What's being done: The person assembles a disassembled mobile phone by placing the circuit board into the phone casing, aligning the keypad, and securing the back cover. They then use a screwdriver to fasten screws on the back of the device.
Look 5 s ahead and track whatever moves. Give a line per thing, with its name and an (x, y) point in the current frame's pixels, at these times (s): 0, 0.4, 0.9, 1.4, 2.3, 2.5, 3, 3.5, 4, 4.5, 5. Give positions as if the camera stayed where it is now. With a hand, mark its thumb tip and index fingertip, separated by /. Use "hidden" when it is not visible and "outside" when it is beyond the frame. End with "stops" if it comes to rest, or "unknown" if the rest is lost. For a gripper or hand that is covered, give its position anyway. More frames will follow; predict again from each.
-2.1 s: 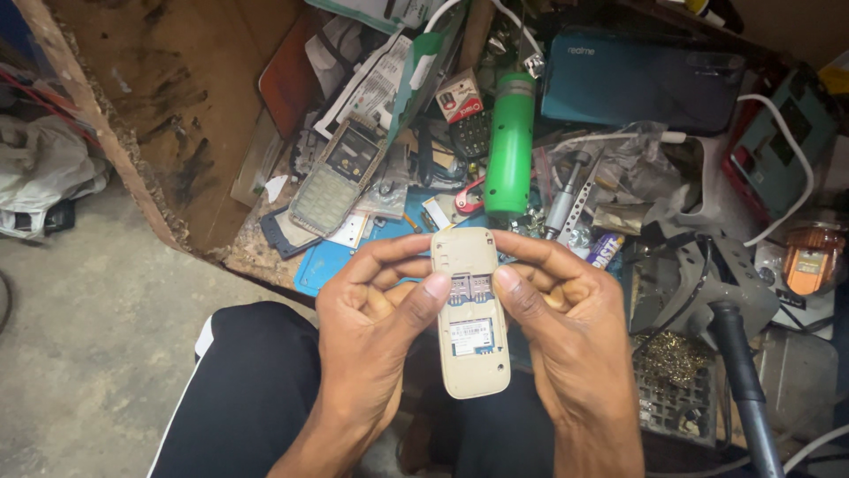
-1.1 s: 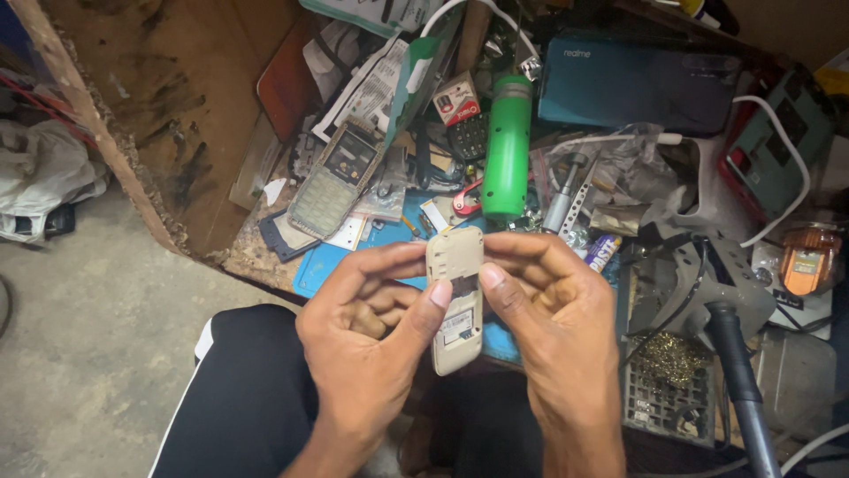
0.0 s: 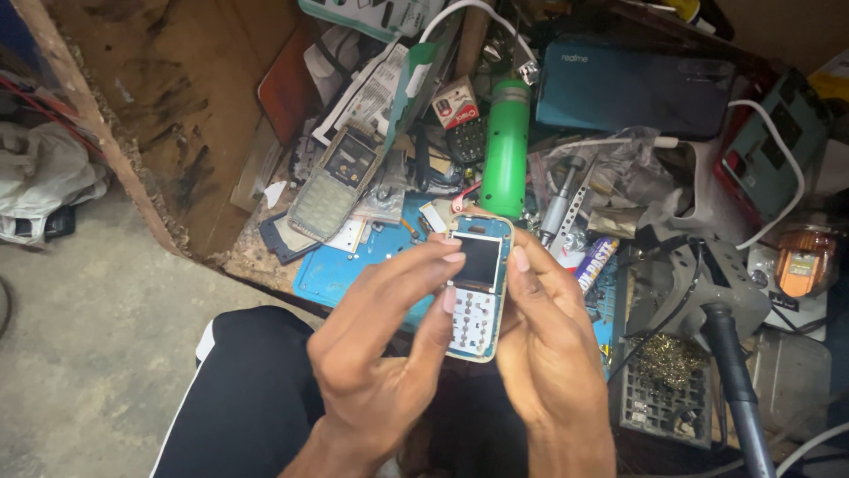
beige keypad mobile phone: (475, 288) (474, 292) (472, 297) (494, 295) (475, 323) (472, 326) (386, 325) (402, 349) (412, 353) (427, 344) (448, 360)
left hand: (454, 289)/(449, 257) (453, 290)/(436, 247) (443, 282)/(425, 230) (468, 296)/(452, 243) (462, 308)/(461, 276) (453, 305)/(462, 280) (365, 304)/(377, 287) (379, 323)/(399, 304) (400, 331)/(407, 296) (400, 325)/(427, 310) (434, 345)/(464, 341)
right hand: (521, 254)/(481, 219) (520, 254)/(473, 223) (515, 255)/(468, 232) (535, 264)/(490, 234) (475, 297)/(461, 264) (469, 299)/(451, 267) (550, 262)/(537, 255) (473, 348)/(465, 323) (428, 397)/(436, 363) (413, 401)/(438, 369) (401, 369)/(398, 344)

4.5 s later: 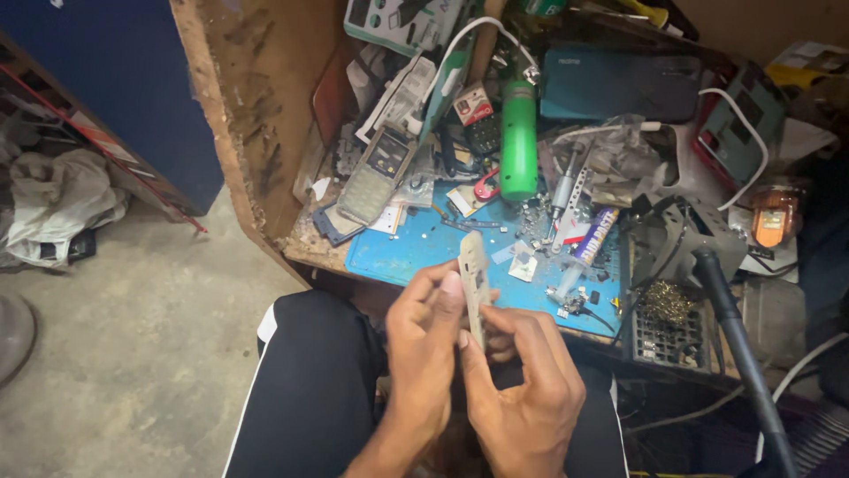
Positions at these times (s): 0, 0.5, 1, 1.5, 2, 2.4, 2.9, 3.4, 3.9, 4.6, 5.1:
beige keypad mobile phone: (475, 292) (496, 302) (513, 300) (511, 313) (509, 345) (510, 342) (509, 351) (520, 308) (517, 312) (429, 250) (426, 221)
left hand: (452, 277)/(470, 268) (476, 299)/(499, 297) (483, 305)/(495, 300) (494, 308)/(507, 305) (499, 307)/(519, 310) (499, 299)/(519, 311) (500, 315)/(513, 314) (495, 313)/(505, 307) (493, 310)/(501, 310) (401, 227)/(435, 221) (401, 198)/(428, 192)
right hand: (467, 340)/(488, 309) (467, 300)/(466, 278) (368, 259)/(371, 247) (391, 285)/(372, 243) (465, 237)/(466, 236) (476, 240)/(464, 242) (419, 246)/(415, 236) (360, 251)/(361, 243) (389, 234)/(388, 222) (545, 211)/(536, 199) (491, 235)/(487, 218)

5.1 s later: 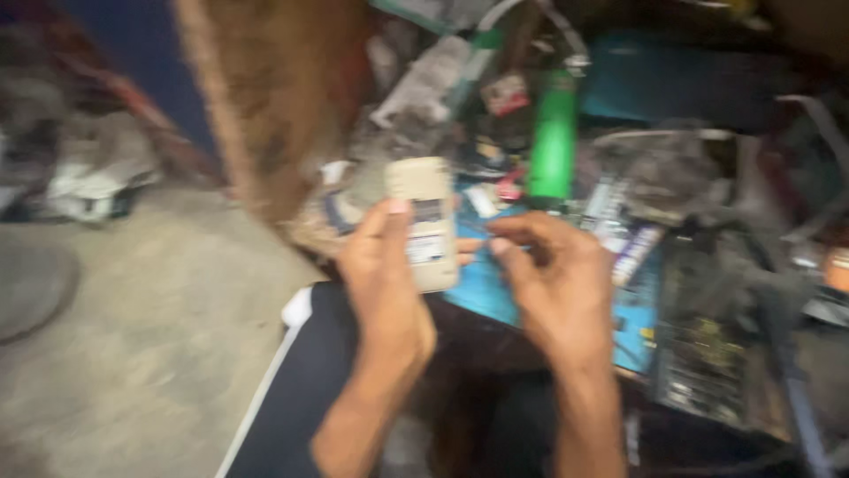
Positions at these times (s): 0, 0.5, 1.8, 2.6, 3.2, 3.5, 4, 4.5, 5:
beige keypad mobile phone: (423, 226) (417, 226) (431, 232) (435, 232) (437, 233) (438, 233) (431, 231) (468, 229) (472, 235)
silver precision screwdriver: (600, 202) (600, 202) (600, 202) (592, 192) (574, 194) (568, 187) (615, 176) (600, 186) (579, 192)
left hand: (395, 200)/(429, 194) (390, 202)/(428, 195) (412, 205)/(439, 201) (416, 206)/(443, 201) (419, 207)/(445, 200) (419, 207)/(447, 202) (408, 203)/(408, 168) (454, 216)/(471, 210) (488, 239)/(498, 237)
right hand: (496, 245)/(493, 226) (488, 247)/(491, 218) (601, 225)/(606, 203) (584, 208)/(612, 176) (566, 209)/(595, 184) (557, 204)/(591, 172) (594, 202)/(631, 156) (589, 200)/(603, 162) (563, 203)/(577, 170)

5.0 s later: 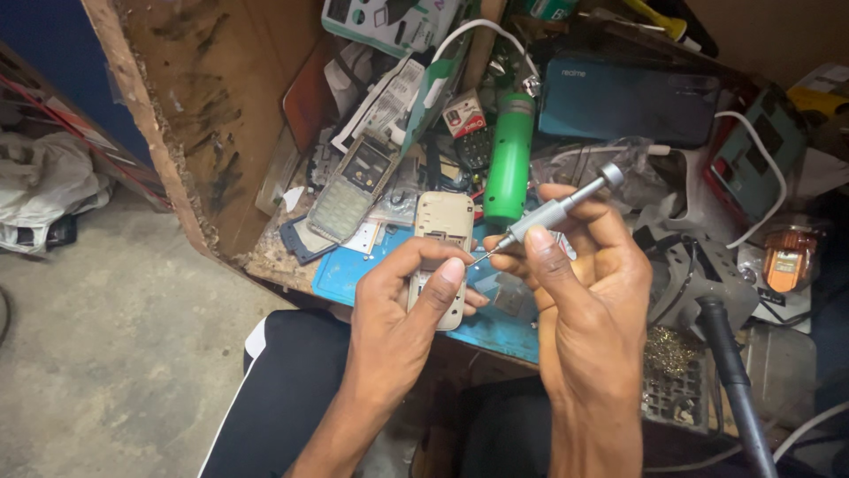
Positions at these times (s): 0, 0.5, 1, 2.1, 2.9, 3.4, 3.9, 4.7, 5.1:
beige keypad mobile phone: (442, 260) (436, 262) (429, 267) (412, 261) (434, 273) (423, 268) (429, 272) (440, 275) (430, 270)
silver precision screwdriver: (547, 216) (552, 215) (541, 231) (571, 232) (518, 272) (513, 264) (520, 268) (534, 264) (523, 272)
left hand: (458, 265)/(469, 261) (454, 264)/(462, 263) (451, 259)/(460, 255) (430, 250)/(438, 247) (447, 262)/(462, 271) (447, 262)/(453, 256) (456, 276)/(456, 269) (454, 271)/(458, 273) (454, 271)/(463, 258)
right hand: (531, 230)/(544, 194) (543, 227)/(549, 198) (527, 233)/(531, 221) (574, 233)/(576, 215) (462, 272)/(466, 259) (466, 277)/(469, 276) (462, 282)/(474, 273) (468, 273)/(485, 257) (471, 265)/(469, 268)

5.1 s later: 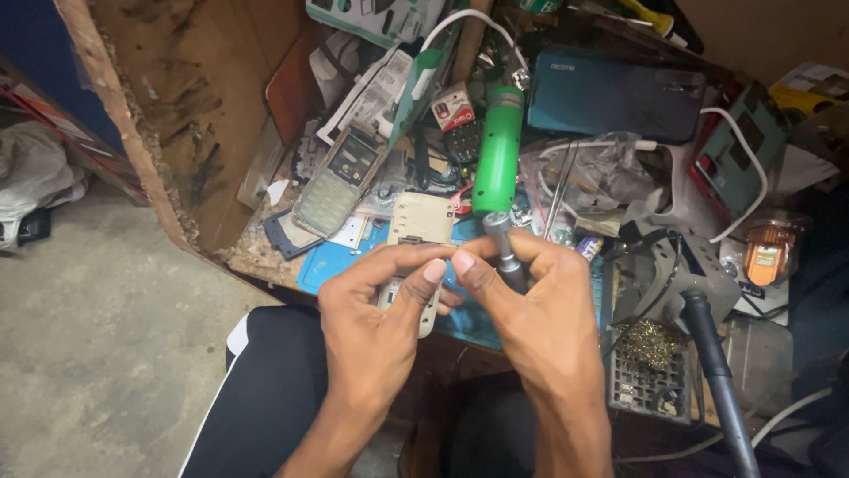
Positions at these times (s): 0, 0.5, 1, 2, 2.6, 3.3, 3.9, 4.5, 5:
beige keypad mobile phone: (417, 264) (379, 248) (379, 248) (419, 259) (410, 257) (398, 242) (381, 235) (370, 239) (369, 238)
silver precision screwdriver: (509, 266) (522, 261) (499, 277) (510, 264) (513, 265) (536, 273) (519, 246) (485, 266) (461, 263)
left hand: (441, 265)/(450, 251) (399, 238)/(410, 228) (403, 241)/(408, 228) (444, 264)/(449, 247) (447, 272)/(442, 249) (398, 247)/(414, 240) (378, 236)/(393, 235) (378, 238)/(391, 236) (370, 232)/(383, 229)
right hand: (458, 259)/(456, 262) (493, 264)/(486, 279) (467, 291)/(469, 268) (457, 262)/(450, 268) (457, 276)/(457, 274) (498, 274)/(502, 267) (491, 248)/(483, 236) (459, 270)/(466, 260) (447, 266)/(452, 256)

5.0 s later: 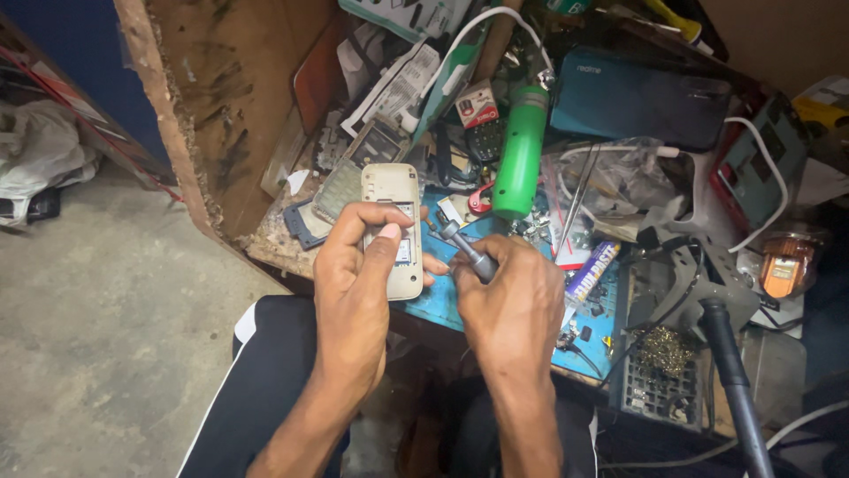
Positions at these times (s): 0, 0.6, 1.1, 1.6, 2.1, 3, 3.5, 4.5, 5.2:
beige keypad mobile phone: (393, 232) (405, 238) (435, 242) (430, 238) (422, 234) (414, 231) (415, 232) (431, 237) (458, 248)
silver precision screwdriver: (479, 262) (524, 249) (520, 256) (516, 260) (518, 252) (534, 256) (533, 256) (605, 238) (629, 247)
left hand: (394, 226)/(407, 224) (421, 237)/(430, 239) (473, 269)/(463, 269) (469, 265)/(458, 266) (457, 254)/(444, 254) (429, 241)/(428, 240) (431, 242)/(430, 243) (430, 235)/(440, 201) (450, 248)/(458, 208)
right hand: (465, 264)/(470, 254) (492, 255)/(497, 255) (476, 259)/(482, 270) (473, 263)/(470, 275) (490, 247)/(463, 268) (489, 258)/(499, 236) (486, 259)/(496, 235) (583, 229)/(584, 214) (586, 226)/(601, 210)

